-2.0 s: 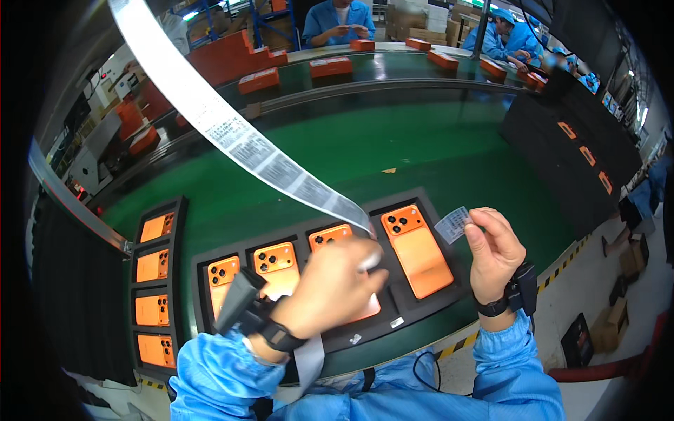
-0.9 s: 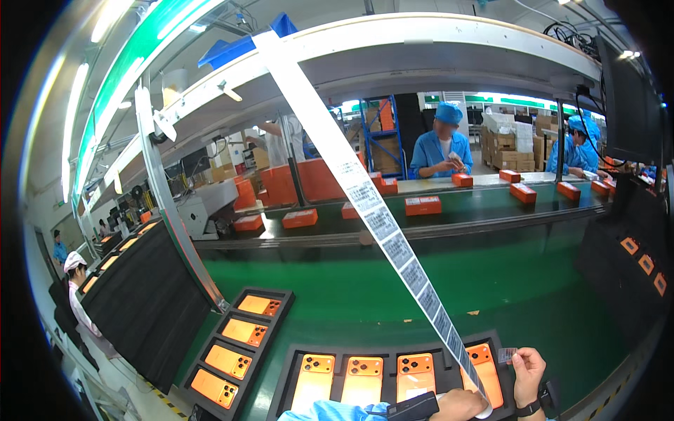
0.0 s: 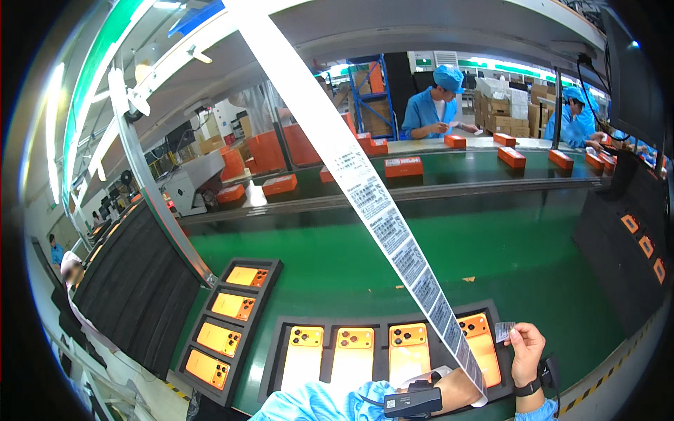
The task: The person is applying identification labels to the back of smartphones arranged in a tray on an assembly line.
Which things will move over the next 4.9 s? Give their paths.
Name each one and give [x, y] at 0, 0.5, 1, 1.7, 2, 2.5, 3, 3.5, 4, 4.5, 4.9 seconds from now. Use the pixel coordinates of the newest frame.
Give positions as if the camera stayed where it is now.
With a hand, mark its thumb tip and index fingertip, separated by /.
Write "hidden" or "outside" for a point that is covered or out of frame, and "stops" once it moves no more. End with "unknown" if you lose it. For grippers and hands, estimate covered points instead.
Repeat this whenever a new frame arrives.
long white strip of labels: [381, 216] [384, 288] [403, 269] [409, 272] [409, 270] [412, 270] [413, 269] [411, 267] [405, 269] [400, 269] [383, 286]
small printed label: [504, 332] [506, 327] [481, 354] [477, 354] stops
left hand: [471, 391]/[477, 385] [466, 378]/[477, 372] [446, 298]/[447, 306] [449, 303]/[448, 309] [448, 303]/[447, 308] [450, 303]/[449, 308] [450, 304]/[450, 309] [451, 302]/[450, 309] [452, 302]/[453, 310] [454, 300]/[456, 308] [455, 336]/[451, 352]
right hand: [512, 330]/[511, 330] [513, 329]/[511, 325] [480, 352]/[485, 350] [473, 354]/[478, 353] [471, 354]/[477, 353] [473, 354]/[478, 352] [474, 354]/[479, 353] [473, 354]/[477, 353] [472, 362]/[480, 351] [483, 342]/[473, 322] [531, 308]/[534, 285]

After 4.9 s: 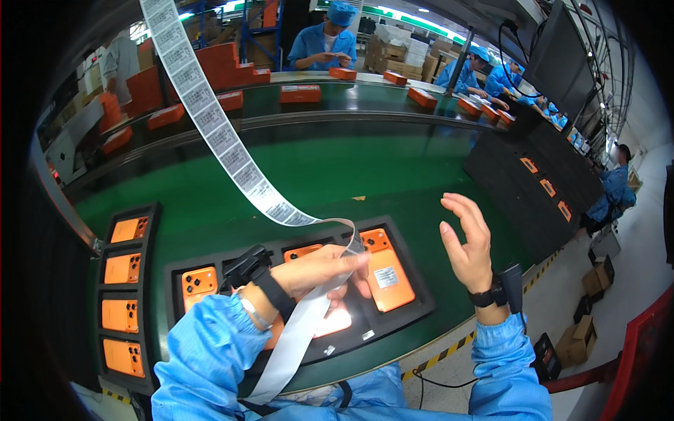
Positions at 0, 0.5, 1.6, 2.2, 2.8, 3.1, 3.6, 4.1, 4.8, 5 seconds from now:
long white strip of labels: [276, 207] [76, 289] [114, 207] [107, 236] [172, 229] [170, 228] [137, 224] [129, 258] [122, 270] [121, 272]
black foam tray of orange phones: [122, 292] [122, 292] [239, 291] [256, 286] [295, 301] [298, 298] [299, 298] [275, 299] stops
right hand: [442, 227]/[443, 204] [191, 362]/[187, 346] [371, 249]/[373, 229] [398, 226]/[402, 188] [420, 263]/[420, 225] [420, 255]/[412, 220] [420, 253]/[410, 224] [167, 374]/[143, 355] [173, 365]/[150, 356] [177, 370]/[153, 359]

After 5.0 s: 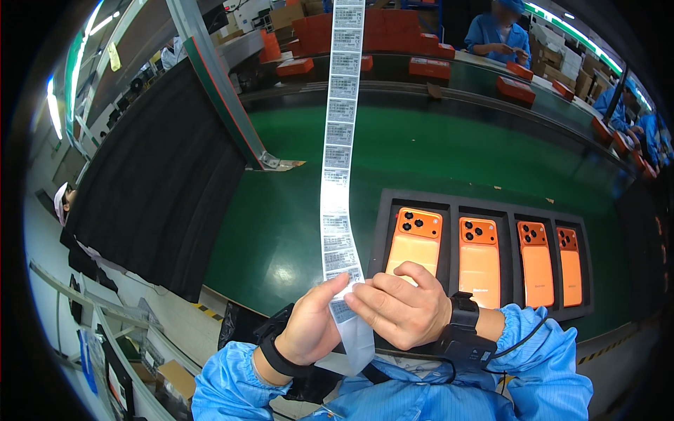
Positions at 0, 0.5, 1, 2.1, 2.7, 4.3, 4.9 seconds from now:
long white strip of labels: [335, 189] [331, 178] [442, 176] [409, 145] [382, 153] [382, 152] [374, 143]
small printed label: [345, 305] [422, 250] [467, 219] [467, 215] [412, 262] stops
left hand: [338, 276]/[365, 266] [350, 261]/[364, 249] [383, 308]/[383, 290] [405, 219]/[409, 212] [403, 185]/[402, 187] stops
right hand: [374, 312]/[356, 295] [438, 265]/[438, 247] [476, 222]/[481, 211] [482, 213]/[480, 205] [413, 264]/[418, 260] [411, 264]/[415, 260] [408, 289]/[396, 268]

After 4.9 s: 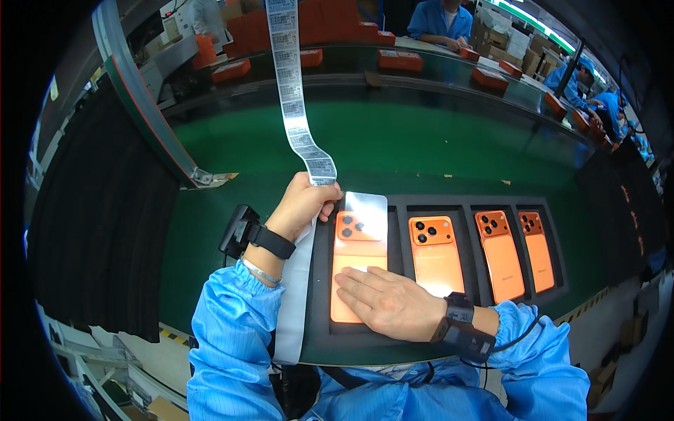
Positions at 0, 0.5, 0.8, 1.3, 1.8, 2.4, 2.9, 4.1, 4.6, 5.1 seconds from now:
long white strip of labels: [305, 147] [315, 155] [352, 175] [291, 162] [308, 158] [344, 157] [323, 144] [366, 142] [360, 127] [383, 139]
small printed label: hidden hidden hidden [353, 338] [366, 333] [516, 269] [522, 236] [495, 203] [479, 245] [440, 274]
left hand: [340, 191]/[339, 195] [333, 226]/[328, 226] [336, 328]/[340, 318] [350, 305]/[378, 288] [343, 277]/[380, 270] [417, 310]/[417, 291] [417, 316]/[421, 299] [430, 284]/[431, 277] [421, 202]/[417, 201] [416, 192]/[413, 186]
right hand: [364, 305]/[346, 285] [412, 311]/[392, 298] [395, 307]/[391, 282] [367, 332]/[358, 310] [383, 329]/[372, 319] [505, 272]/[523, 249] [519, 233]/[527, 226] [498, 206]/[491, 204] [481, 236]/[477, 234] [437, 267]/[442, 265]

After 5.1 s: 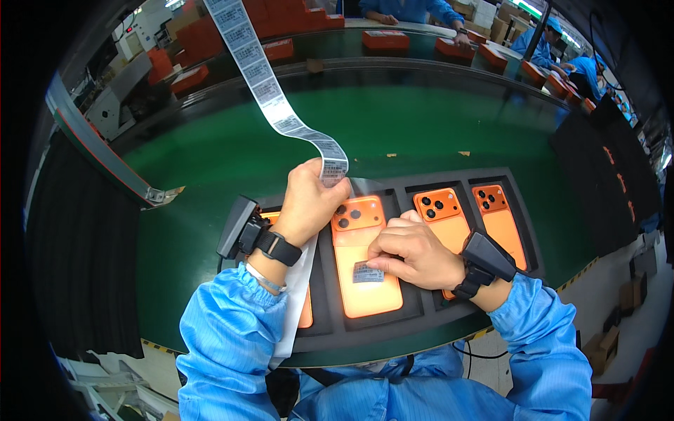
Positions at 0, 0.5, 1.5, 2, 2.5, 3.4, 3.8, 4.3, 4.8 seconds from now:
long white strip of labels: [300, 131] [306, 131] [307, 132] [305, 132] [290, 122] [335, 94] [235, 142] [245, 122] [197, 117]
small printed label: hidden hidden hidden hidden hidden hidden [340, 302] [325, 315] [312, 328]
left hand: [343, 182]/[341, 175] [344, 184]/[343, 181] [344, 183]/[342, 183] [342, 184]/[341, 182] [347, 185]/[341, 183] [345, 313]/[347, 307] [359, 323]/[369, 314] [328, 301]/[351, 276] [296, 293]/[318, 268]
right hand: [372, 263]/[378, 259] [368, 266]/[375, 262] [367, 266]/[372, 261] [369, 270]/[379, 262] [385, 286]/[364, 266] [436, 266]/[424, 257] [362, 317]/[359, 282] [352, 323]/[339, 319] [345, 334]/[322, 326]

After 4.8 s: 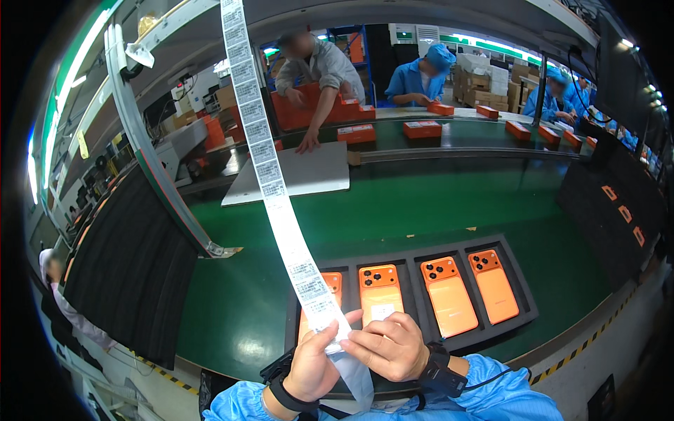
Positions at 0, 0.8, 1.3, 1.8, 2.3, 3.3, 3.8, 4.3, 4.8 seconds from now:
long white strip of labels: [276, 200] [336, 201] [358, 190] [362, 195] [381, 183] [377, 210] stops
small printed label: [339, 342] [507, 283] [506, 268] [485, 271] [473, 278] [448, 309] stops
left hand: [331, 319]/[348, 308] [423, 318]/[424, 303] [444, 339]/[443, 327] [440, 340]/[445, 333] [425, 269]/[424, 263] [421, 252]/[417, 256] stops
right hand: [363, 351]/[347, 340] [507, 293]/[526, 268] [514, 268]/[519, 264] [497, 272]/[498, 268] [481, 274]/[476, 273] [449, 303]/[452, 301] stops

